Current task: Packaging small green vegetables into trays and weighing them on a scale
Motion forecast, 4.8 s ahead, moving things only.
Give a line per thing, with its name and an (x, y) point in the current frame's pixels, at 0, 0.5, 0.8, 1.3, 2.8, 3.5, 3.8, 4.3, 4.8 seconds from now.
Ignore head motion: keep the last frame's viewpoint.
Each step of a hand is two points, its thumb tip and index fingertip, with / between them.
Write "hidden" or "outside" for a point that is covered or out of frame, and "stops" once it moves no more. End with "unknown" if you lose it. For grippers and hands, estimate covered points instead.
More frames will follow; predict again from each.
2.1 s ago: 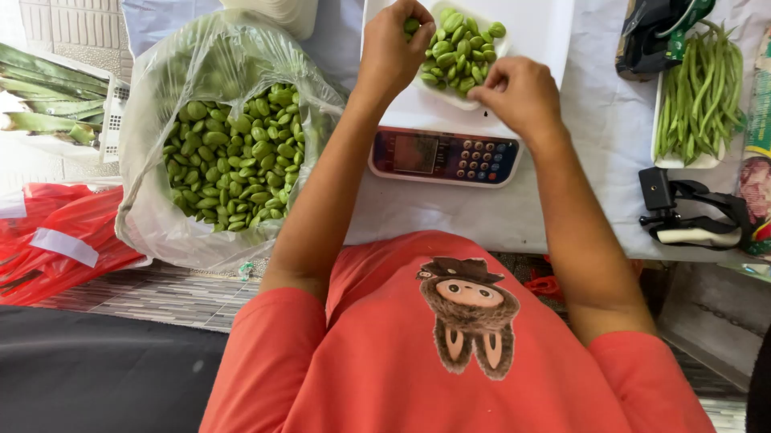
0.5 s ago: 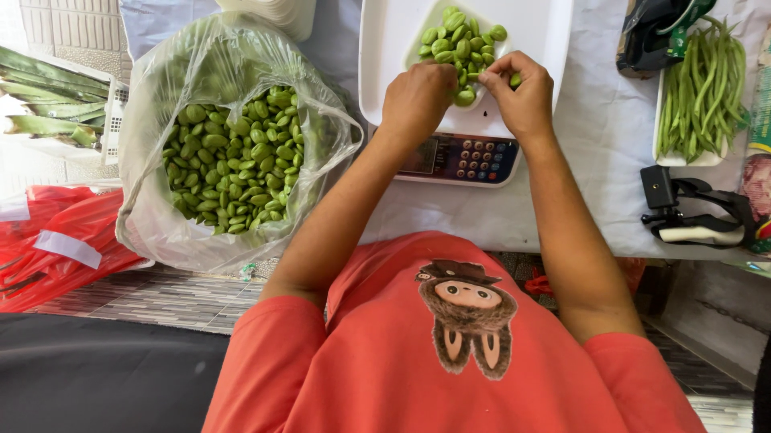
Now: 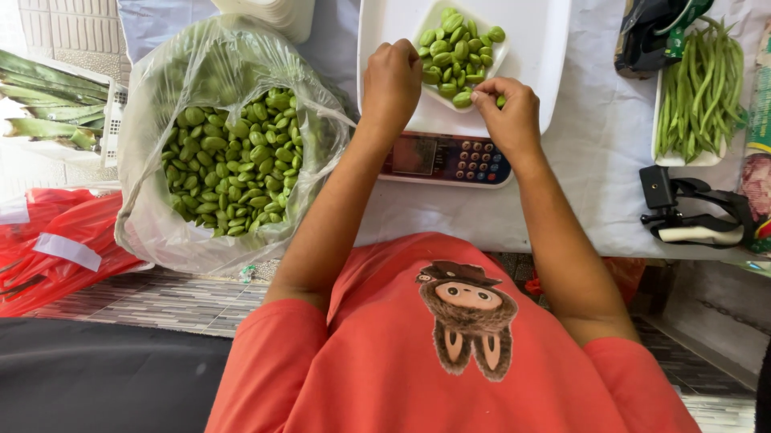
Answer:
small handful of green beans: (500, 101) (497, 98) (498, 97) (497, 97) (523, 46) (540, 42) (569, 45) (562, 51) (548, 70)
few green beans: hidden (383, 71) (388, 65) hidden hidden hidden (369, 27) (368, 34) hidden
left hand: (411, 62)/(414, 66) (373, 80)/(376, 78) (385, 67)/(381, 66) (467, 103)/(454, 98) (414, 62)/(410, 52) (412, 52)/(405, 39) (380, 19)/(385, 17) (379, 25)/(385, 27) (396, 46)/(404, 59)
right hand: (473, 93)/(472, 94) (471, 90)/(470, 92) (468, 86)/(473, 91) (475, 85)/(473, 87) (513, 36)/(497, 17) (524, 28)/(520, 7) (552, 26)/(537, 22) (537, 37)/(528, 34) (526, 63)/(515, 64)

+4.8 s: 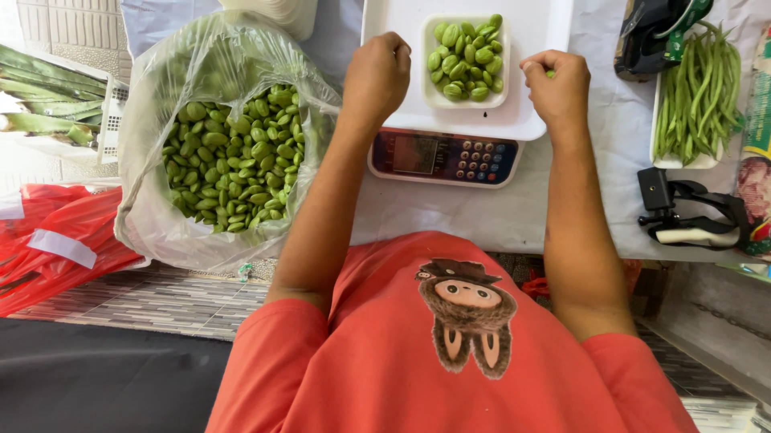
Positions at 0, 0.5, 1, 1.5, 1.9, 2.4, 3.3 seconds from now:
white foam tray filled with green beans: (465, 61) (467, 60) (507, 33) outside outside outside outside
small handful of green beans: (551, 73) (534, 83) hidden hidden hidden hidden (554, 57)
left hand: (401, 48)/(408, 60) (413, 69)/(413, 86) (455, 46)/(450, 47) (564, 45)/(573, 33) (531, 50)/(537, 46) (536, 47)/(542, 46) (488, 54)/(494, 54)
right hand: (529, 67)/(518, 68) (509, 78)/(505, 84) (538, 60)/(539, 59) (732, 6)/(740, 4) outside (759, 2)/(764, 4) (582, 24)/(556, 33)

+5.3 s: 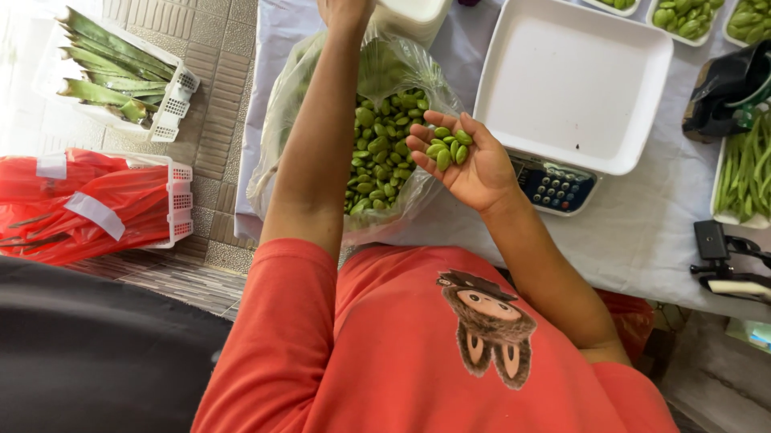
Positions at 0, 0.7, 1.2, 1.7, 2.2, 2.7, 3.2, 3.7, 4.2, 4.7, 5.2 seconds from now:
small handful of green beans: (448, 147) (517, 165) (587, 114) (562, 108) (538, 103) stops
right hand: (464, 114)/(427, 114) (521, 126)/(494, 135) (573, 83)/(576, 85) (543, 84)/(551, 67) unknown

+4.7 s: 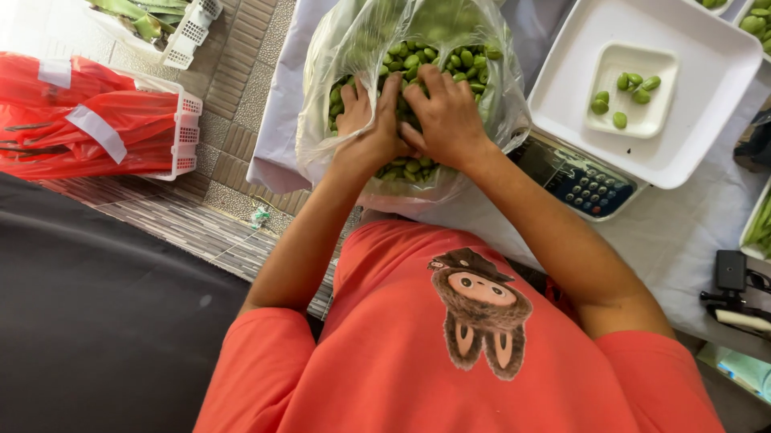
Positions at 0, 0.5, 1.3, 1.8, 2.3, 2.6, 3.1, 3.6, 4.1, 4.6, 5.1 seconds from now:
large handful of green beans: hidden hidden (404, 112) (400, 79) (413, 63) (462, 48) (667, 38) (741, 65) (739, 70) (730, 65) (716, 70)
left hand: (417, 153)/(396, 74) (404, 174)/(398, 83) (405, 153)/(405, 83) (415, 106)/(404, 67) (436, 85)/(418, 59) (489, 74)/(468, 42) (679, 74)/(676, 26) (750, 95)/(751, 62) (749, 96)/(744, 66) (736, 94)/(734, 63) (723, 97)/(717, 68)
right hand: (401, 124)/(410, 87) (402, 152)/(416, 97) (406, 129)/(408, 85) (408, 66)/(406, 58) (413, 38)/(426, 46) (467, 17)/(476, 32) outside/(688, 17) (759, 34)/(761, 52) (755, 38)/(759, 55) (745, 38)/(751, 54) (730, 44)/(733, 61)

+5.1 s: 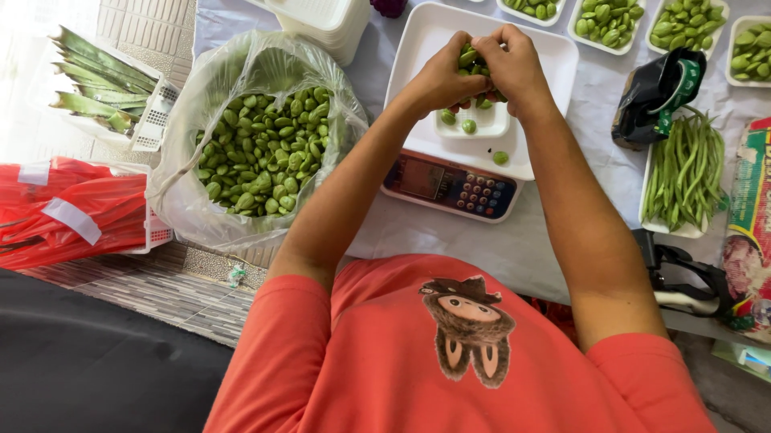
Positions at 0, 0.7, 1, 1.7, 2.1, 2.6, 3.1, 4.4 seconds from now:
large handful of green beans: (472, 60) (466, 70) (471, 88) (469, 89) (478, 95) stops
left hand: (485, 81)/(475, 59) (477, 84)/(464, 65) (469, 103)/(460, 73) (471, 111)/(467, 73) (450, 83)/(452, 83) (454, 87)/(449, 88) (444, 88)/(440, 89) (445, 75)/(441, 83)
right hand: (476, 38)/(487, 51) (471, 48)/(481, 59) (484, 65)/(472, 74) (493, 57)/(481, 67) (497, 118)/(501, 122) (498, 154)/(506, 157) (496, 57)/(506, 69) (508, 116)/(508, 119)

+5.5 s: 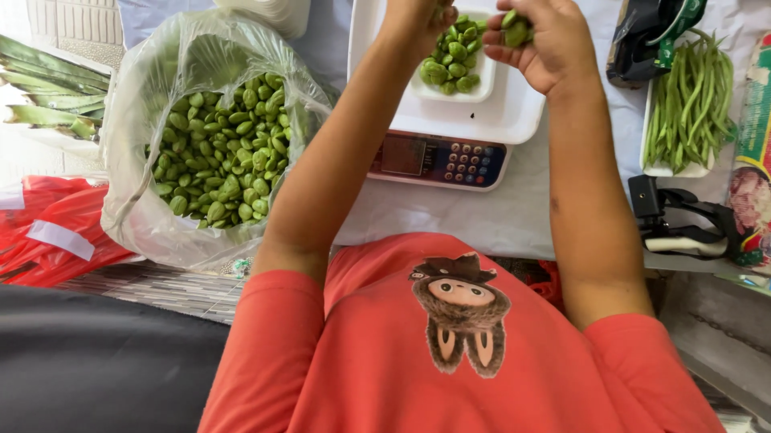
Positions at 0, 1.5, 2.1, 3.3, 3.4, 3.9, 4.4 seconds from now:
left hand: outside (426, 52)/(444, 38) (468, 37)/(472, 30) (386, 52)/(377, 27) (368, 53)/(355, 29) (247, 80)/(236, 67) (189, 113)/(188, 105)
right hand: (507, 4)/(501, 7) (500, 47)/(497, 45) (496, 62)/(490, 63) (520, 65)/(513, 54) (537, 69)/(530, 57) (549, 81)/(538, 73) (456, 73)/(446, 78)

